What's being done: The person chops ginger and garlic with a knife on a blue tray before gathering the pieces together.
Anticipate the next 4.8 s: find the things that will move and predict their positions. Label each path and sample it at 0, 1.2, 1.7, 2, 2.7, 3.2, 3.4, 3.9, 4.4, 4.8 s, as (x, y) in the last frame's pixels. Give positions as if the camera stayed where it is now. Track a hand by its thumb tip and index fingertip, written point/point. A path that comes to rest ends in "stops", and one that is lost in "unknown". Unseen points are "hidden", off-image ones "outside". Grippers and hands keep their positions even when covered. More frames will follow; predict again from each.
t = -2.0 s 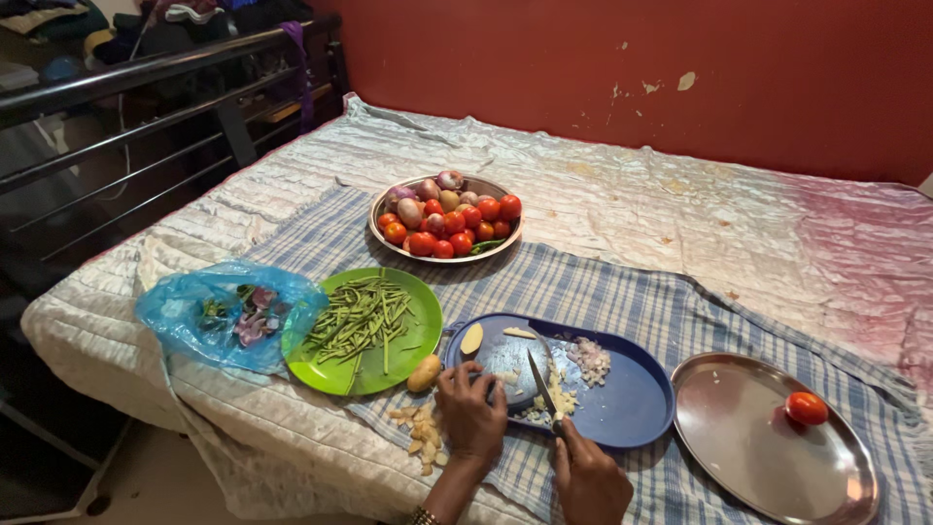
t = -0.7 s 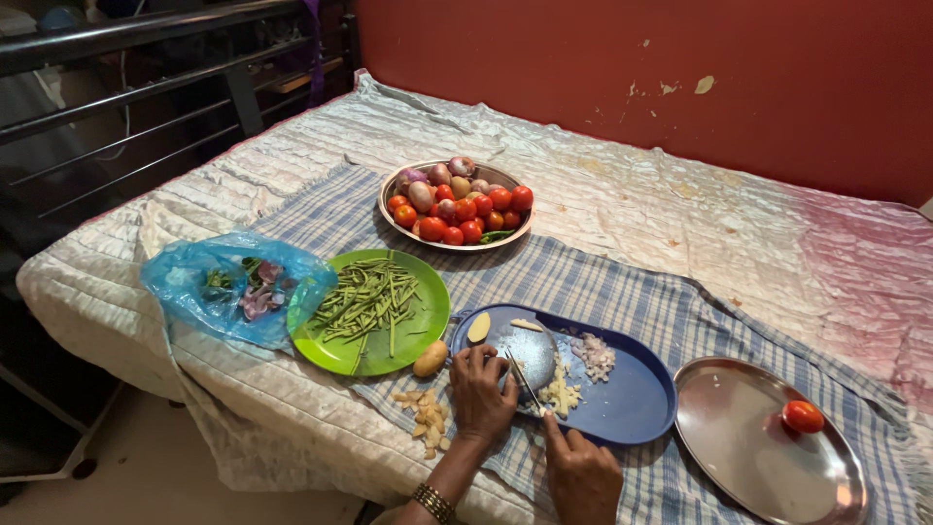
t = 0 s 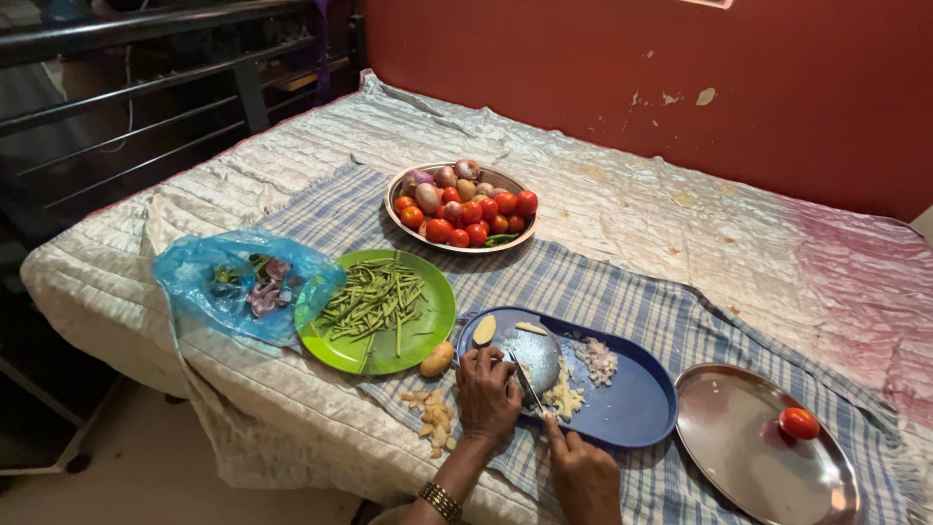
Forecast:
left hand: (514, 382)/(510, 371) (521, 377)/(512, 363) (521, 376)/(514, 373) (520, 376)/(513, 375) (520, 375)/(515, 372) (521, 375)/(519, 367) (521, 376)/(524, 366) (522, 380)/(525, 369) (499, 365)/(504, 344) (491, 359)/(491, 342)
right hand: (566, 445)/(549, 412) (542, 432)/(545, 401) (555, 447)/(552, 413) (560, 451)/(548, 413) (561, 445)/(561, 415) (553, 446)/(553, 411) (553, 443)/(551, 411) (554, 448)/(546, 410) (549, 438)/(556, 406) (531, 437)/(534, 408)

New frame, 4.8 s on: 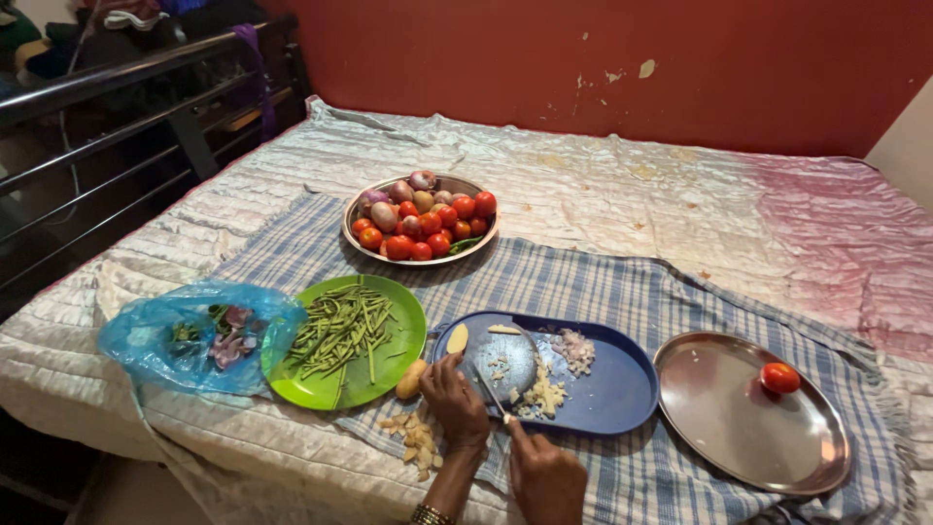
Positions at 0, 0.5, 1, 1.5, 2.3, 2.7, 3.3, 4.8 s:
kitchen knife with dark handle: (499, 405) (525, 407) (529, 407) (562, 400) (545, 413) (536, 416) (527, 411) (522, 412)
left hand: (460, 373)/(459, 356) (457, 369)/(457, 358) (474, 366)/(465, 361) (519, 408)/(507, 393) (505, 388)/(499, 381) (505, 395)/(499, 390) (504, 391)/(499, 388) (499, 385)/(492, 384)
right hand: (513, 445)/(512, 416) (537, 451)/(538, 417) (546, 453)/(544, 417) (578, 447)/(582, 413) (565, 458)/(562, 423) (557, 460)/(554, 425) (542, 450)/(539, 424) (530, 458)/(532, 422)

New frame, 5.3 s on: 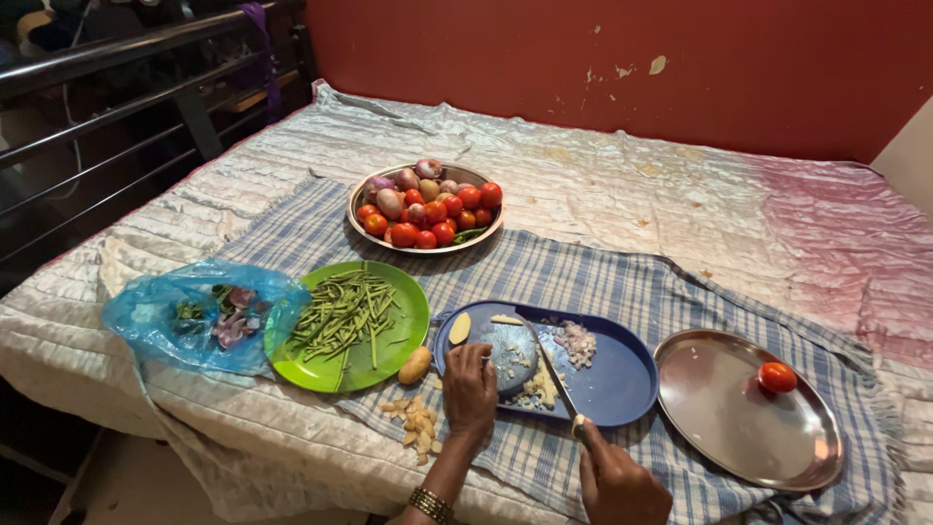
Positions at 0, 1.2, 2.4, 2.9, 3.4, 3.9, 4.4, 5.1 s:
kitchen knife with dark handle: (567, 401) (524, 386) (521, 381) (519, 381) (517, 387) (535, 396) (526, 381) (524, 386)
left hand: (492, 363)/(489, 352) (510, 373)/(509, 359) (506, 369)/(499, 344) (506, 369)/(500, 349) (508, 372)/(500, 350) (502, 368)/(497, 351) (499, 368)/(496, 360) (500, 369)/(497, 360)
right hand: (585, 456)/(587, 417) (527, 423)/(532, 397) (526, 422)/(532, 397) (523, 420)/(529, 397) (528, 431)/(526, 397) (544, 439)/(549, 410) (528, 417)/(535, 394) (525, 427)/(533, 398)

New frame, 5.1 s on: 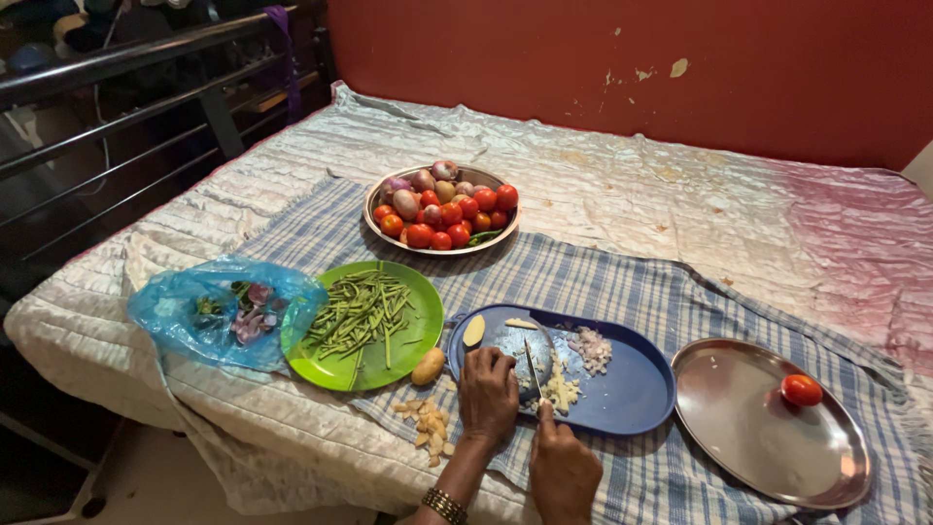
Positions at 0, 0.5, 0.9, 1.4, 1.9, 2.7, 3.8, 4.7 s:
kitchen knife with dark handle: (538, 389) (540, 399) (560, 394) (535, 378) (534, 395) (498, 405) (562, 400) (550, 390)
left hand: (514, 372)/(511, 362) (512, 371)/(510, 361) (511, 372)/(509, 361) (512, 373)/(510, 362) (509, 373)/(507, 364) (451, 381)/(441, 339) (471, 366)/(463, 347) (484, 391)/(472, 392)
right hand: (538, 431)/(547, 402) (545, 444)/(550, 414) (565, 435)/(574, 408) (537, 415)/(544, 388) (538, 440)/(547, 408) (513, 448)/(512, 415) (569, 437)/(573, 410) (558, 430)/(563, 402)

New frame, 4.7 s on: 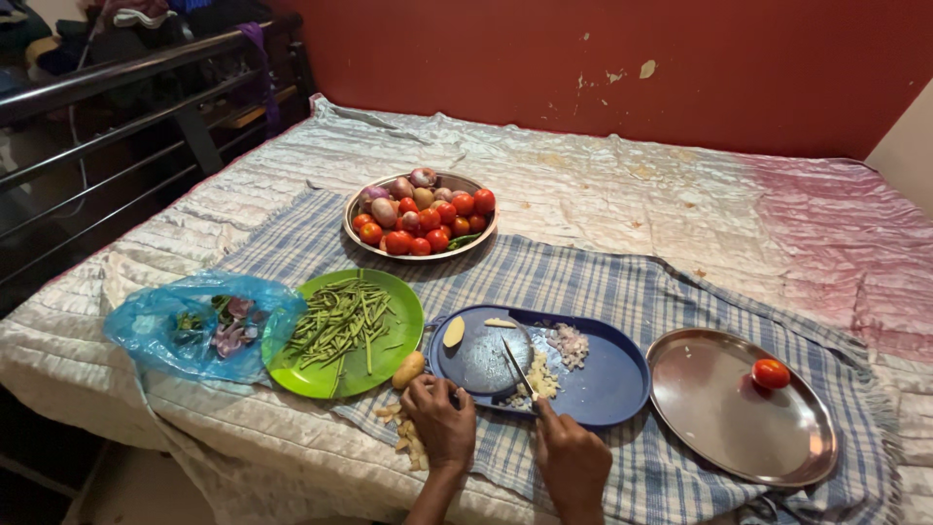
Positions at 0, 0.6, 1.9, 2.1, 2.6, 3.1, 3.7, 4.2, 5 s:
kitchen knife with dark handle: (528, 386) (562, 381) (548, 370) (554, 372) (604, 370) (601, 369) (601, 367) (590, 371) (548, 375)
long thin ginger slice: (499, 322) (499, 322) (499, 322) (499, 322) (499, 322) (499, 322) (506, 320) (508, 347) (495, 357)
left hand: (463, 392)/(451, 393) (516, 377)/(510, 377) (512, 327)/(523, 328) (499, 326)/(511, 324) (550, 346)/(530, 347) (572, 379)/(570, 361) (495, 337)/(504, 311) (504, 364)/(503, 352) (498, 365)/(485, 354)
right hand: (538, 426)/(541, 398) (574, 417)/(581, 396) (569, 401)/(574, 378) (581, 405)/(580, 385) (606, 406)/(624, 387) (605, 407)/(622, 387) (604, 404)/(621, 385) (594, 407)/(611, 387) (563, 412)/(570, 393)

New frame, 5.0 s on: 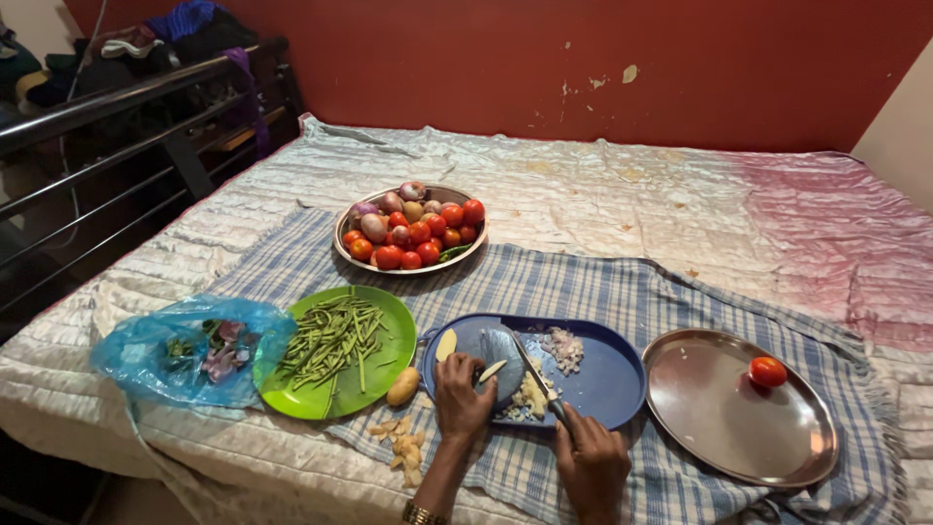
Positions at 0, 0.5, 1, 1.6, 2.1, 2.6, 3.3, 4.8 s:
kitchen knife with dark handle: (545, 389) (526, 392) (523, 396) (516, 399) stops
right hand: (561, 427)/(568, 407) (542, 428)/(546, 410) (538, 435)/(542, 415) (525, 436)/(530, 415) (529, 443)/(533, 417) (527, 449)/(532, 422) (519, 441)/(524, 418) (526, 445)/(533, 418)

